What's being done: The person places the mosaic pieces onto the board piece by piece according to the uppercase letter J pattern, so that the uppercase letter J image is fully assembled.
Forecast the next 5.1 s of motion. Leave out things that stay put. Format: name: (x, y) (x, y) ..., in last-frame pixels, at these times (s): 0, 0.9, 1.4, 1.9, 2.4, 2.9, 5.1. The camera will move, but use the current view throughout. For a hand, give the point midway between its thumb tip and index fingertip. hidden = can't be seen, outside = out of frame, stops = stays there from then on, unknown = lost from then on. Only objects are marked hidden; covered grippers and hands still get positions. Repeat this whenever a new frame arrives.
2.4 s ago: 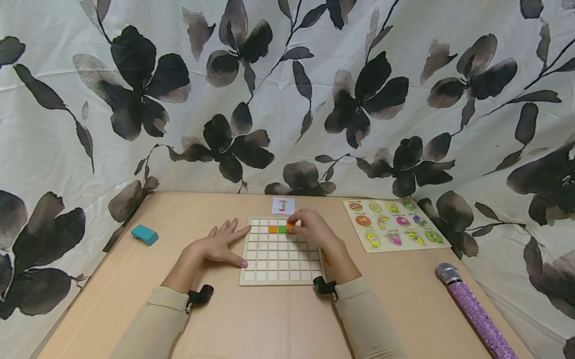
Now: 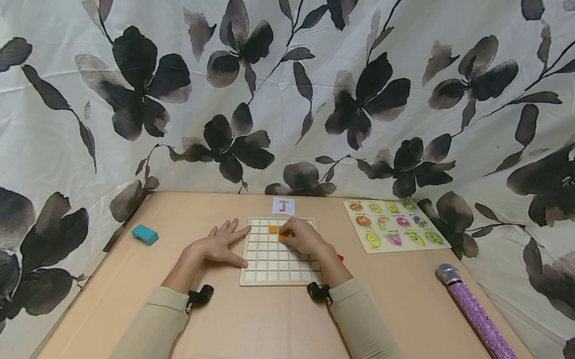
right hand: (278, 240) (283, 231) (294, 223) (307, 224) (322, 236) (325, 247) (325, 243)

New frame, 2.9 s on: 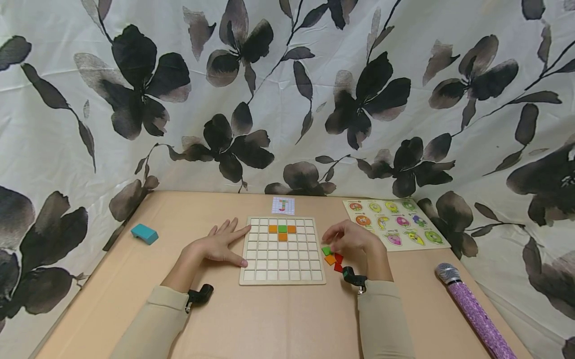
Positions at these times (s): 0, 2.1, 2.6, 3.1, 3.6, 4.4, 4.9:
green square mosaic tile: (327, 250) (328, 245) (323, 236) (319, 232) (309, 225) (296, 227) (290, 231)
right hand: (325, 246) (324, 242) (323, 234) (319, 231) (310, 227) (296, 228) (290, 233)

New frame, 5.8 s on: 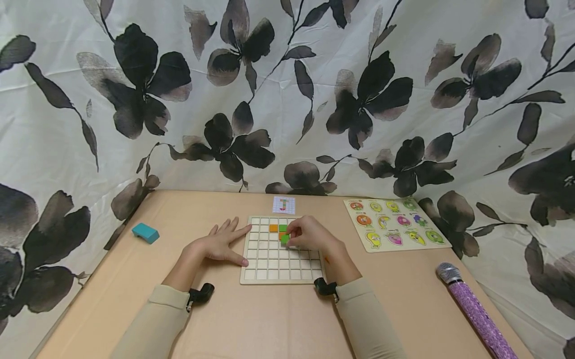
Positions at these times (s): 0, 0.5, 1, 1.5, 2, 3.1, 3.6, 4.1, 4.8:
right hand: (284, 243) (283, 246) (283, 248) (283, 248) (283, 247) (307, 229) (319, 234) (325, 245) (326, 262)

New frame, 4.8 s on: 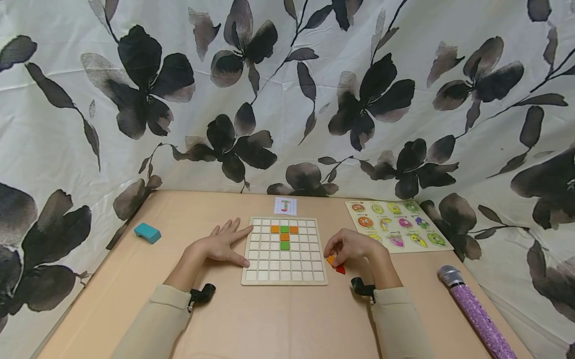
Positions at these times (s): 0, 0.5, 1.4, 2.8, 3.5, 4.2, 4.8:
orange square mosaic tile: (332, 260) (332, 258) (332, 249) (323, 228) (309, 224) (296, 234) (289, 243)
right hand: (327, 263) (326, 261) (326, 250) (323, 229) (309, 226) (295, 237) (288, 248)

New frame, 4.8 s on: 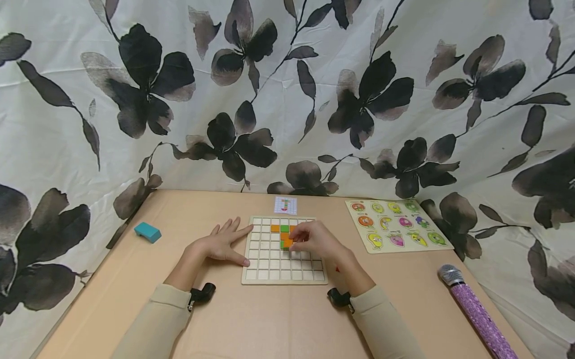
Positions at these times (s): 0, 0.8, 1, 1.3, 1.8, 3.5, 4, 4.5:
orange square mosaic tile: (288, 242) (285, 252) stops
right hand: (287, 247) (284, 255) (284, 257) (284, 257) (284, 258) (305, 235) (321, 233) (333, 239)

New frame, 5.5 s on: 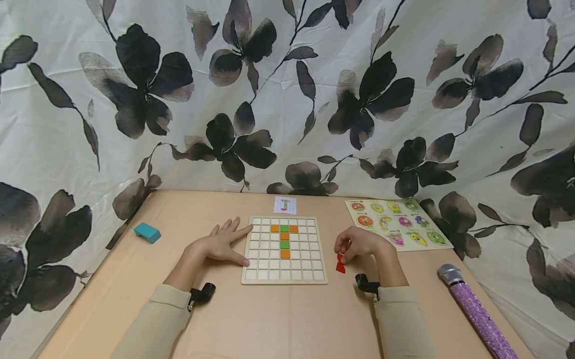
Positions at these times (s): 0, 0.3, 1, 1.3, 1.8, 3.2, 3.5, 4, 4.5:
red quarter-circle mosaic tile: (340, 257) (340, 257) (338, 256) (338, 255) (331, 244) (301, 234) (296, 238) (289, 248) (285, 259)
right hand: (339, 259) (339, 259) (336, 259) (336, 258) (329, 247) (301, 234) (294, 237) (287, 247) (282, 259)

